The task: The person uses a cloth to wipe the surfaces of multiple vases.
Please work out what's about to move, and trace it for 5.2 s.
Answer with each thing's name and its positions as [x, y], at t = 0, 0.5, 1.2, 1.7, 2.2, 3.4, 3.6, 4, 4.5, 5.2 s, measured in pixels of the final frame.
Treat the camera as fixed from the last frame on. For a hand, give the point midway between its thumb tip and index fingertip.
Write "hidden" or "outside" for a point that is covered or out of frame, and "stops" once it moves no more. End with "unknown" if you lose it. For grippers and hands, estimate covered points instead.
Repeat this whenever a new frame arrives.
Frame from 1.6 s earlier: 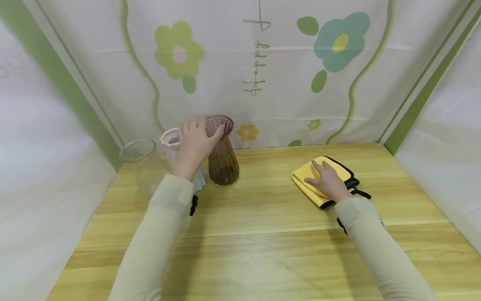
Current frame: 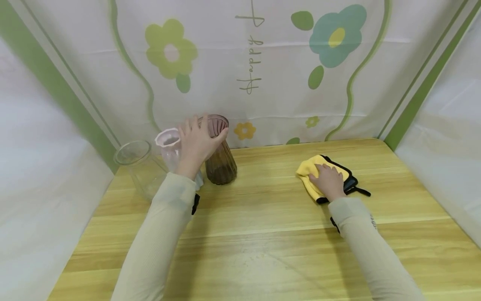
brown ribbed glass vase: [219, 152] [219, 152] [218, 152] [219, 153] [224, 155] [239, 160] stops
yellow cloth with black trim: [319, 176] [319, 167] [304, 151] [290, 144] [279, 142] [263, 159] [260, 161] [255, 163] [256, 169] [262, 176]
right hand: [314, 170] [317, 160] [310, 137] [291, 132] [280, 129] [266, 139] [264, 144] [260, 148] [256, 156] [259, 168]

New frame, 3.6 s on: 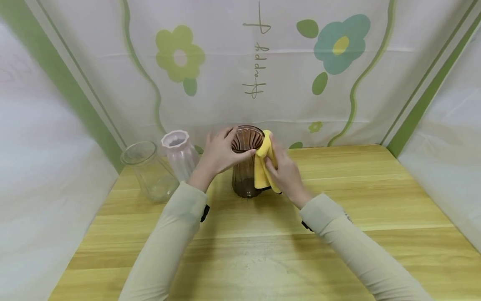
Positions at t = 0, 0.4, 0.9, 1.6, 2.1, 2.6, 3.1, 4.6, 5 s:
yellow cloth with black trim: [264, 163] [259, 165] [260, 171] [266, 179] [273, 187] [274, 188] [269, 182] stops
right hand: [268, 146] [264, 151] [260, 158] [263, 170] [267, 180] [267, 180] [265, 169] stops

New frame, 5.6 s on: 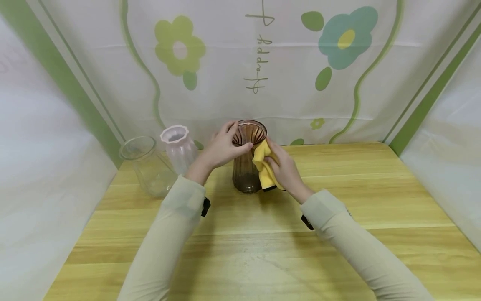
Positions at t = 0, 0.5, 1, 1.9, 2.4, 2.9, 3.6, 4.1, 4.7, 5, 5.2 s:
yellow cloth with black trim: [265, 166] [265, 173] [272, 183] [264, 170] [270, 182] [270, 182] [265, 171] [272, 183] [268, 173] [267, 167] [266, 171]
right hand: [266, 147] [265, 159] [267, 171] [264, 153] [266, 170] [267, 168] [265, 154] [268, 170] [269, 156] [269, 148] [267, 152]

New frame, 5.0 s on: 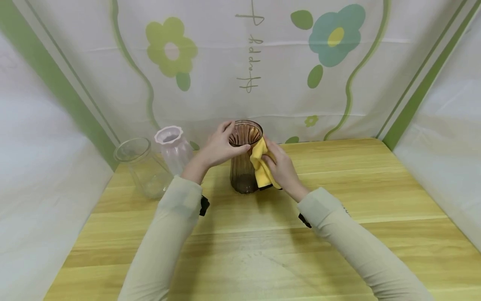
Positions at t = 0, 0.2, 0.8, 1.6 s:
yellow cloth with black trim: [262, 165] [261, 169] [269, 184] [261, 168]
right hand: [263, 146] [261, 150] [265, 172] [261, 150]

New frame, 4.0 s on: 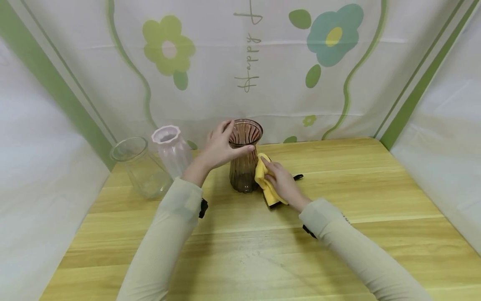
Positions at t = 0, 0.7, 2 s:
yellow cloth with black trim: [268, 181] [261, 169] [262, 167]
right hand: [263, 166] [259, 152] [260, 148]

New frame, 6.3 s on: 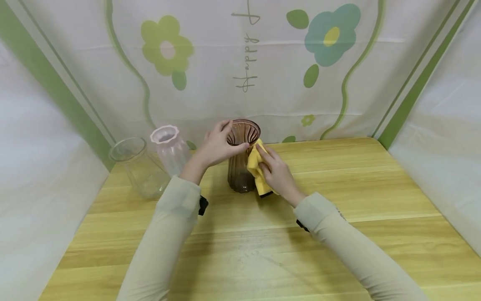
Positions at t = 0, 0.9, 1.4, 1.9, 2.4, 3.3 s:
yellow cloth with black trim: [259, 169] [263, 178] [263, 180] [260, 169] [267, 182] [258, 166]
right hand: [258, 154] [258, 165] [259, 165] [257, 154] [260, 170] [257, 149]

